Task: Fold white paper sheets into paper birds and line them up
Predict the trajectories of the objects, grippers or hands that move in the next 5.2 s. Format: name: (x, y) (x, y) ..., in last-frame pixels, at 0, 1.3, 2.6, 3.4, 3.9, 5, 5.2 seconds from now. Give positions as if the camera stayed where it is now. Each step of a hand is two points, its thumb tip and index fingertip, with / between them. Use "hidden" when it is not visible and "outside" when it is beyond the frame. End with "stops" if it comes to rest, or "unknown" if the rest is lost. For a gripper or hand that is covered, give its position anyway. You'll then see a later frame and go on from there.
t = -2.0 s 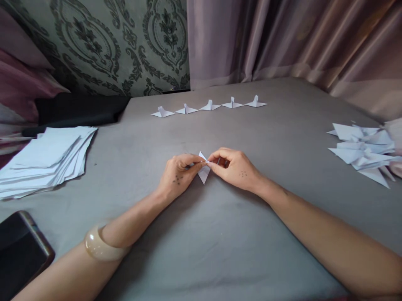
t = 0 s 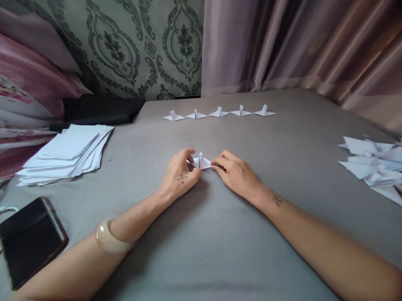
white folded paper bird: (201, 162) (208, 167) stops
left hand: (194, 168)/(197, 155) (205, 166)/(208, 166) (206, 164)/(211, 166) stops
right hand: (214, 166)/(211, 167) (214, 165)/(212, 164) (210, 161)/(210, 166) (207, 160)/(213, 167) (208, 162)/(214, 167) (214, 164)/(219, 168) (214, 164)/(218, 167)

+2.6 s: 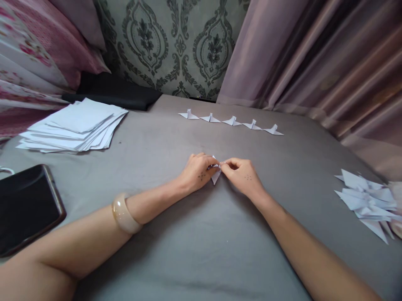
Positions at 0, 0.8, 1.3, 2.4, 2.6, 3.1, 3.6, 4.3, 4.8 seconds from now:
white folded paper bird: (215, 171) (216, 172) (217, 171) (218, 171) (219, 171) (215, 166) (208, 160) (215, 158) (213, 159)
left hand: (216, 167)/(220, 170) (216, 168)/(220, 170) (217, 168)/(220, 170) (216, 168)/(221, 171) (217, 167)/(221, 170) (215, 161)/(216, 163) (209, 160)/(207, 153) (215, 163)/(208, 167) (201, 156)/(204, 157)
right hand: (222, 165)/(220, 170) (219, 164)/(223, 171) (220, 165)/(224, 172) (224, 169)/(229, 173) (224, 169)/(227, 173) (226, 164)/(226, 168) (226, 165)/(225, 169) (222, 167)/(221, 167) (226, 166)/(221, 167)

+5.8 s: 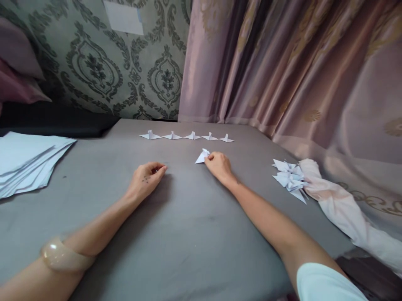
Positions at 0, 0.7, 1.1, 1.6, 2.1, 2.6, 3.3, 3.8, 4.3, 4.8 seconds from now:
white folded paper bird: (203, 156) (240, 145) stops
white square paper sheet: (16, 152) (16, 152) (16, 152) (16, 152) (16, 152) (16, 152) (16, 152) (16, 152) (16, 152) (1, 154)
left hand: (167, 168)/(166, 170) (169, 167)/(165, 173) (171, 169)/(166, 173) (170, 169)/(166, 173) (171, 169)/(167, 173) (170, 170)/(166, 174) (116, 154)/(114, 153) outside (17, 171)/(8, 154) (9, 173)/(3, 154)
right hand: (207, 159)/(207, 161) (239, 147)/(243, 147) (238, 147)/(242, 147) (238, 147)/(241, 148) (238, 147)/(242, 146) (245, 150)/(244, 151) (197, 184)/(192, 179) (195, 183)/(192, 176) stops

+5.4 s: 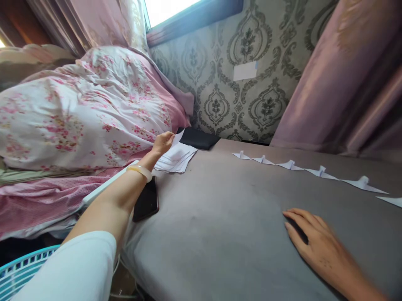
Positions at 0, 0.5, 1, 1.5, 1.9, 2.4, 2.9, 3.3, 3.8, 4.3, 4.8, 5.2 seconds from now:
white square paper sheet: (177, 139) (276, 200) (275, 223) (274, 225) (276, 225) (277, 217) (275, 216) (275, 216) (278, 217) (279, 224) (279, 220) (274, 218)
left hand: (178, 137)/(178, 139) (265, 181)/(260, 184) (263, 200)/(254, 202) (261, 200)/(252, 205) (268, 210)/(261, 210) (264, 215)/(253, 218) (262, 215)/(251, 214) (253, 212)/(251, 210) (268, 224)/(275, 226) (262, 219)/(270, 223) (263, 224)/(272, 222) (262, 222)/(262, 225)
right hand: (287, 226)/(284, 215) (298, 221)/(326, 198) (306, 232)/(287, 227) (301, 232)/(282, 228) (305, 236)/(284, 233) (291, 227)/(299, 242) (291, 228)/(303, 240) (293, 229)/(301, 234) (296, 229)/(288, 212) (304, 253)/(283, 225) (297, 234)/(285, 230) (283, 247)/(281, 229)

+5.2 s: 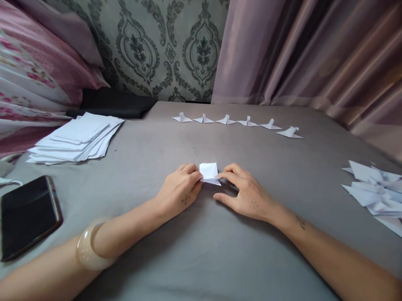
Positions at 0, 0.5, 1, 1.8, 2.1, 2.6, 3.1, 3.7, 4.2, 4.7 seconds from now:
right hand: (217, 195)/(216, 180) (216, 172)/(219, 178) (214, 174)/(221, 178) (220, 175)/(209, 166) (222, 178)/(213, 169) (221, 181)/(210, 169) (220, 171)/(213, 167) (221, 175)/(210, 168) (216, 173)/(212, 173) (216, 175)/(216, 180)

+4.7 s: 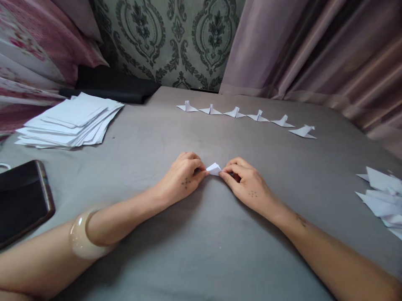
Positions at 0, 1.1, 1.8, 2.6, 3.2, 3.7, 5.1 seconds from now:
white square paper sheet: (214, 170) (214, 169) (214, 170) (214, 169) (213, 170) (215, 170) (221, 164)
left hand: (207, 172)/(205, 176) (208, 171)/(204, 174) (205, 170)/(204, 169) (212, 185)/(205, 185) (207, 185)/(197, 190) (206, 174)/(205, 168) (220, 170)/(215, 161)
right hand: (222, 173)/(222, 177) (220, 171)/(224, 178) (223, 174)/(226, 175) (224, 183)/(214, 178) (231, 183)/(220, 184) (241, 170)/(236, 175) (227, 169)/(228, 164)

